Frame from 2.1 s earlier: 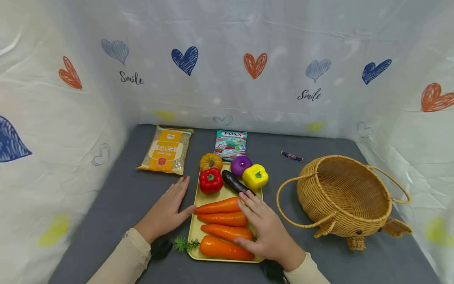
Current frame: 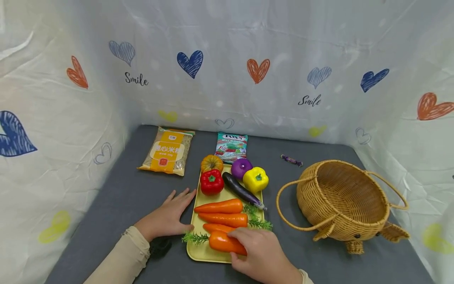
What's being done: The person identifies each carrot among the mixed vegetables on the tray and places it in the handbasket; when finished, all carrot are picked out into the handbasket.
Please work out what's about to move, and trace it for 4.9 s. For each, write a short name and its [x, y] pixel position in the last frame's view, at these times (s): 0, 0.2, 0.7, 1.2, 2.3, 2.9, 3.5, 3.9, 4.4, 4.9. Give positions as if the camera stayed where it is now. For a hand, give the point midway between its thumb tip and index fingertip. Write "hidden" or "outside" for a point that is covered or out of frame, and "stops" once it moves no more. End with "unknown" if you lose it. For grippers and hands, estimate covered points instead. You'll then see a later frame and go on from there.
orange carrot with green leaves: [228, 244] [236, 241] [251, 234] [265, 230] [322, 201] [333, 196] [340, 193] [344, 193] [349, 192] [350, 193]
right hand: [228, 246] [235, 244] [252, 236] [266, 232] [325, 203] [336, 198] [343, 195] [348, 193] [353, 193] [354, 194]

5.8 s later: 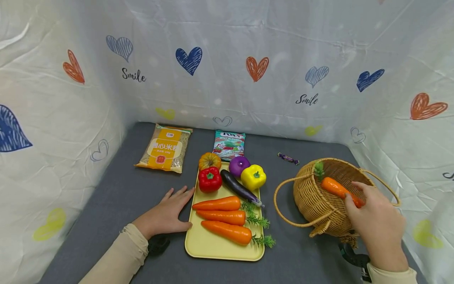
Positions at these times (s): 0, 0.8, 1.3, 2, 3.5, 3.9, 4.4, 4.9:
orange carrot with green leaves: [229, 231] [229, 231] [229, 231] [229, 231] [228, 234] [231, 234] [243, 224] [261, 210]
right hand: [350, 190] [322, 200] [276, 215] [242, 228] [241, 239] [244, 239] [256, 232] [275, 218]

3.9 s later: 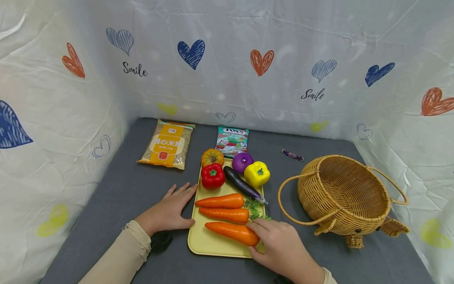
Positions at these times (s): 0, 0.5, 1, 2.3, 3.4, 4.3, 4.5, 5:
orange carrot with green leaves: [234, 232] [246, 222] [265, 208] [322, 183] [354, 181] [351, 184] [351, 184] [340, 195]
right hand: [247, 237] [260, 230] [280, 217] [336, 197] [363, 195] [360, 197] [358, 196] [357, 183]

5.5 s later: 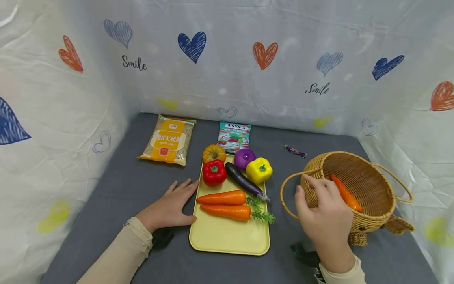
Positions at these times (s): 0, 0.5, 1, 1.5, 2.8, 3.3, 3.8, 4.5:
orange carrot with green leaves: [228, 211] [228, 211] [226, 211] [226, 215] [262, 189] [301, 178] [333, 177] [353, 179]
right hand: [301, 182] [246, 205] [234, 217] [236, 218] [274, 198] [313, 186] [342, 185] [363, 189]

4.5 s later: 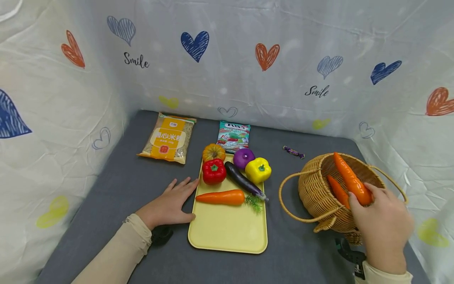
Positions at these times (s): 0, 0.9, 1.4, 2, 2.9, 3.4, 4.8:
orange carrot with green leaves: [352, 180] [337, 186] stops
orange carrot with green leaves: [223, 197] [223, 197] [223, 197] [223, 198] [229, 202] [243, 186] [341, 172]
right hand: [360, 190] [320, 185] [278, 182] [235, 200] [238, 209] [251, 196] [347, 186]

